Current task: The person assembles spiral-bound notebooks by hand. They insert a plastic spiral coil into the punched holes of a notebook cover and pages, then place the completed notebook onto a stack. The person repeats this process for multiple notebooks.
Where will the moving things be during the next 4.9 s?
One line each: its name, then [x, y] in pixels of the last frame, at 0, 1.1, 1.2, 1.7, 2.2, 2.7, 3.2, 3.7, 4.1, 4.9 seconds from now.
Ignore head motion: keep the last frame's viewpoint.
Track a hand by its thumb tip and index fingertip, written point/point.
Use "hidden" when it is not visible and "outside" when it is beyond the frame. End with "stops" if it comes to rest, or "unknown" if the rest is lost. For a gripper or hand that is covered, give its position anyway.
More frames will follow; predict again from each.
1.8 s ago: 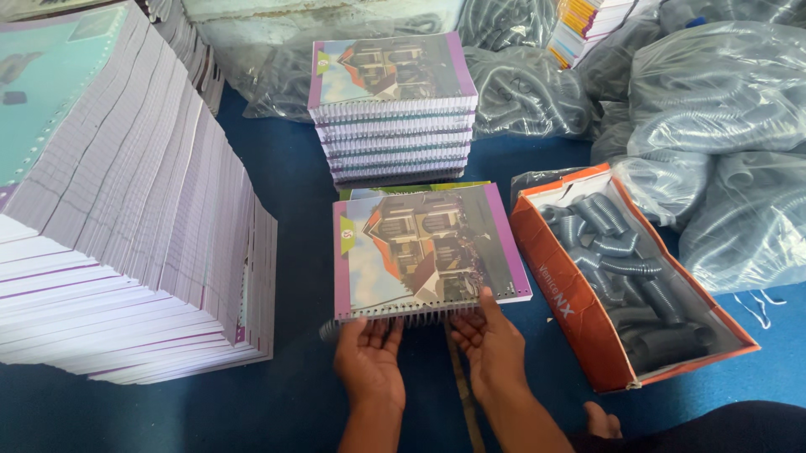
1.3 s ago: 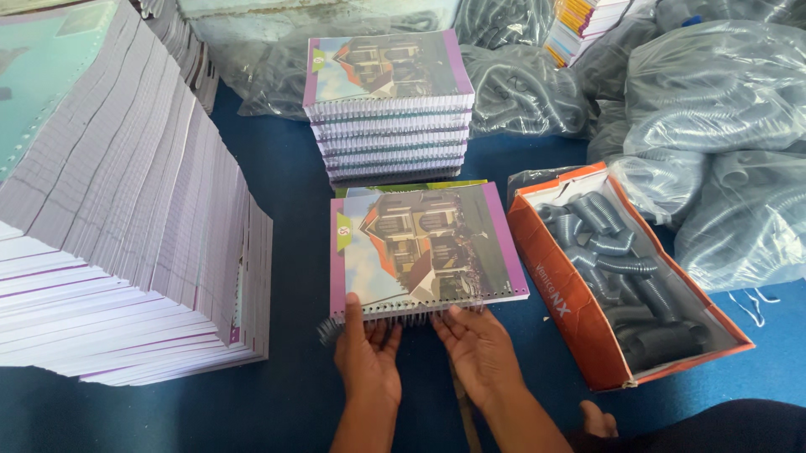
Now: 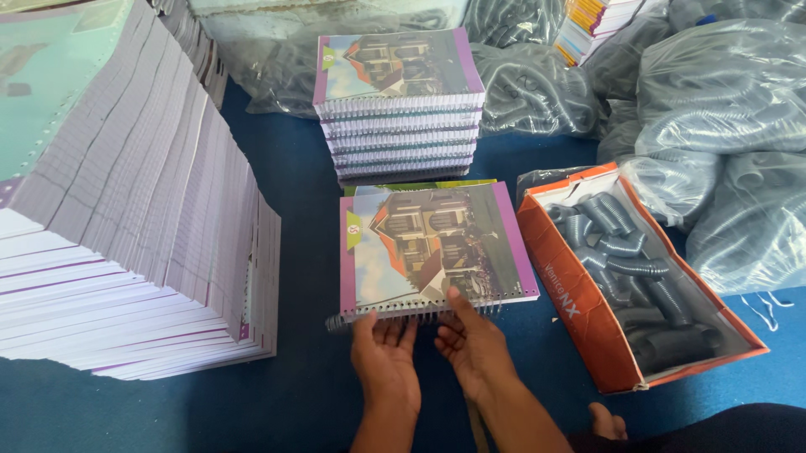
left hand: [367, 310]/[375, 301] [364, 291]/[375, 311] [358, 302]/[370, 302] [373, 291]/[383, 309] [378, 298]/[384, 307] [382, 304]/[382, 309] [355, 305]/[366, 302] [369, 309]/[367, 303] [368, 302]/[377, 298] [374, 305]/[377, 316]
right hand: [452, 292]/[449, 308] [472, 306]/[468, 295] [471, 302]/[469, 297] [470, 309]/[468, 295] [470, 305]/[461, 294] [470, 293]/[465, 295] [511, 289]/[480, 294] [511, 280]/[481, 294] [483, 300]/[485, 297] [508, 291]/[483, 301]

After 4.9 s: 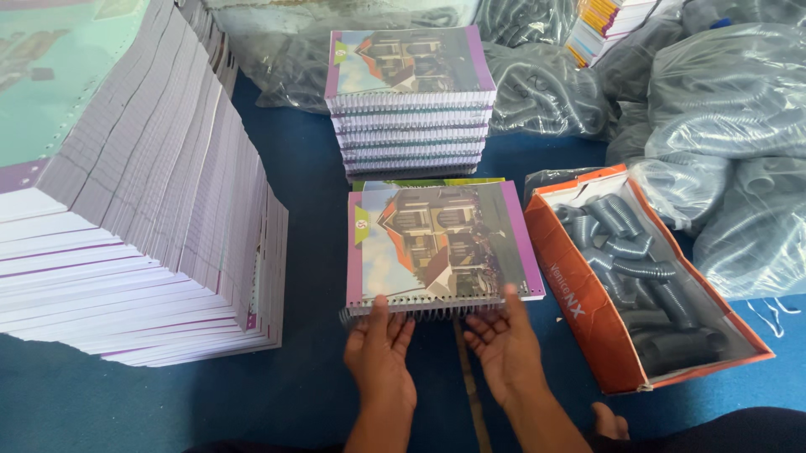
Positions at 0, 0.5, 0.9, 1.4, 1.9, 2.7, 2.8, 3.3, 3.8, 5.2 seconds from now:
left hand: [379, 300]/[381, 312] [365, 306]/[367, 304] [368, 301]/[373, 304] [379, 293]/[381, 308] [386, 296]/[383, 306] [362, 302]/[373, 301] [359, 308]/[365, 296] [357, 303]/[367, 300] [370, 304]/[372, 303] [377, 294]/[383, 310]
right hand: [512, 290]/[487, 299] [527, 283]/[492, 306] [498, 295]/[495, 296] [487, 311]/[491, 297] [483, 311]/[483, 296] [526, 284]/[496, 299] [523, 279]/[500, 312] [522, 288]/[499, 297] [526, 283]/[498, 304] [494, 305]/[491, 296]

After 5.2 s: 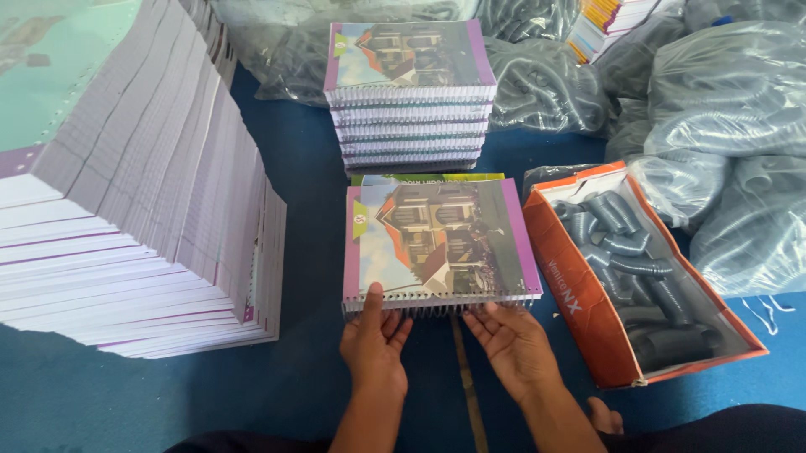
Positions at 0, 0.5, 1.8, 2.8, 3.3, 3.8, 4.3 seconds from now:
left hand: [375, 289]/[380, 305] [369, 295]/[373, 301] [373, 291]/[372, 310] [356, 294]/[371, 294] [373, 291]/[397, 298] [385, 287]/[399, 306] [352, 309]/[347, 298]
right hand: [492, 300]/[488, 291] [532, 286]/[500, 296] [515, 305]/[504, 282] [500, 294]/[494, 296] [511, 285]/[499, 298] [543, 284]/[512, 294] [538, 286]/[517, 298]

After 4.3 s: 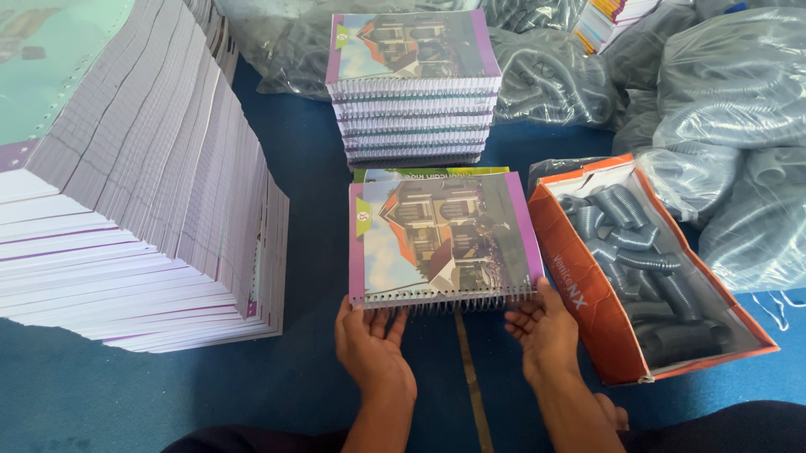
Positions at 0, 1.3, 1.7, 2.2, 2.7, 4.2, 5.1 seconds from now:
purple notebook with house cover: [445, 237] [442, 236] [443, 236] [440, 221] [440, 262] [428, 284] [427, 287]
clear plastic spiral coil: [447, 298] [447, 299] [447, 297] [444, 259] [444, 229] [428, 248] [425, 252]
left hand: [356, 304]/[351, 293] [422, 289]/[428, 301] [465, 332]/[459, 305] [434, 260]/[439, 241] [428, 247]/[433, 218] [541, 272]/[533, 246] [524, 268]/[527, 261]
right hand: [543, 281]/[522, 293] [509, 282]/[493, 292] [532, 274]/[496, 285] [516, 280]/[492, 290] [535, 256]/[541, 233] [535, 276]/[525, 260] [527, 272]/[519, 270]

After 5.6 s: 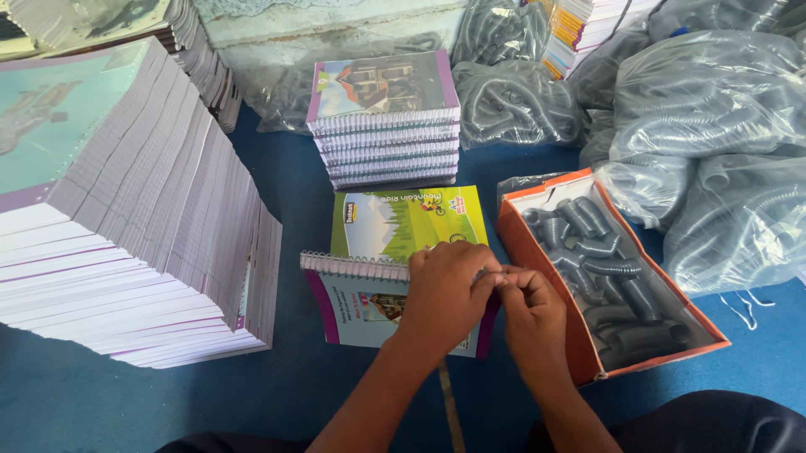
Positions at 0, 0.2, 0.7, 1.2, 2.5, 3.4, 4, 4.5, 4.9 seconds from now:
purple notebook with house cover: [403, 301] [403, 299] [403, 298] [404, 299] [404, 298] [404, 301] [401, 307] [387, 322] [345, 319]
clear plastic spiral coil: [403, 269] [403, 268] [403, 262] [403, 265] [403, 265] [404, 268] [400, 277] [388, 309] [346, 314]
left hand: [499, 275]/[493, 273] [497, 289]/[495, 274] [495, 281]/[499, 269] [495, 281]/[499, 268] [493, 285]/[498, 260] [490, 296]/[492, 257] [397, 251]/[310, 258] [388, 276]/[313, 268] [366, 276]/[299, 224]
right hand: [504, 278]/[498, 282] [512, 276]/[498, 276] [518, 275]/[507, 272] [519, 272]/[508, 274] [513, 271]/[501, 276] [498, 303]/[490, 263] [473, 316]/[477, 296] [462, 375]/[440, 319] [499, 306]/[467, 293]

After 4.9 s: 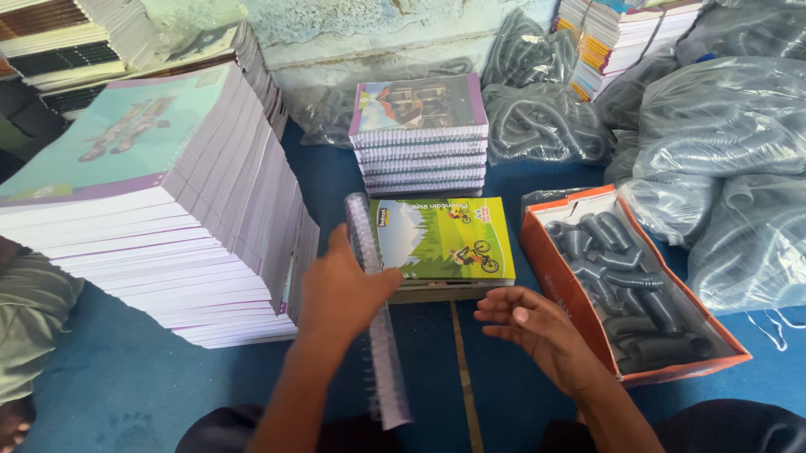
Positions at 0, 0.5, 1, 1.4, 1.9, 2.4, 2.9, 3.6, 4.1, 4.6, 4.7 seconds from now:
purple notebook with house cover: [375, 312] [386, 298] [412, 297] [418, 306] stops
clear plastic spiral coil: [377, 308] [385, 247] [412, 273] [417, 279] [416, 282] [417, 274] stops
left hand: [396, 273]/[338, 225] [394, 280]/[406, 206] [423, 292]/[428, 256] [438, 293]/[427, 272] [488, 299]/[495, 260] [501, 288]/[506, 267] [504, 286]/[496, 270] [507, 287]/[510, 277] [504, 279]/[509, 269] stops
right hand: [520, 310]/[489, 298] [500, 310]/[509, 272] [499, 309]/[496, 298] [517, 298]/[528, 267] [519, 285]/[512, 282] [513, 287]/[503, 288] [509, 288]/[501, 287] [527, 280]/[512, 276] [526, 275]/[515, 276] stops

